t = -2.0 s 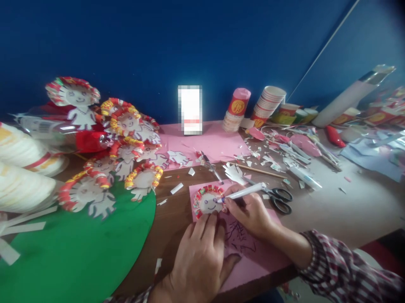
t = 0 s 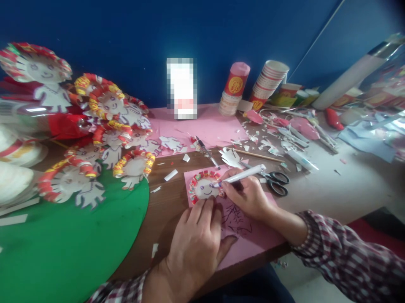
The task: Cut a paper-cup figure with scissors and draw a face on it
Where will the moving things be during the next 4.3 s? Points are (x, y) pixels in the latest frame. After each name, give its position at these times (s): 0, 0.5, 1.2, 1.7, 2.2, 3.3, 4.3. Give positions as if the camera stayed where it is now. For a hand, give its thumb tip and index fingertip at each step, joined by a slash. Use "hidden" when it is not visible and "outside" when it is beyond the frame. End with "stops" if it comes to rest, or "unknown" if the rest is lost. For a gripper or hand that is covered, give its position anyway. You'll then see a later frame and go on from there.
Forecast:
white marker with purple tip: (240, 176) (238, 177) (241, 175) (242, 175) (240, 175) (232, 181) (232, 183)
right hand: (225, 183)/(224, 186) (223, 183)/(222, 187) (225, 182)/(225, 186) (226, 182)/(225, 184) (224, 182)/(224, 185) (219, 186)/(217, 185) (218, 187)/(217, 186)

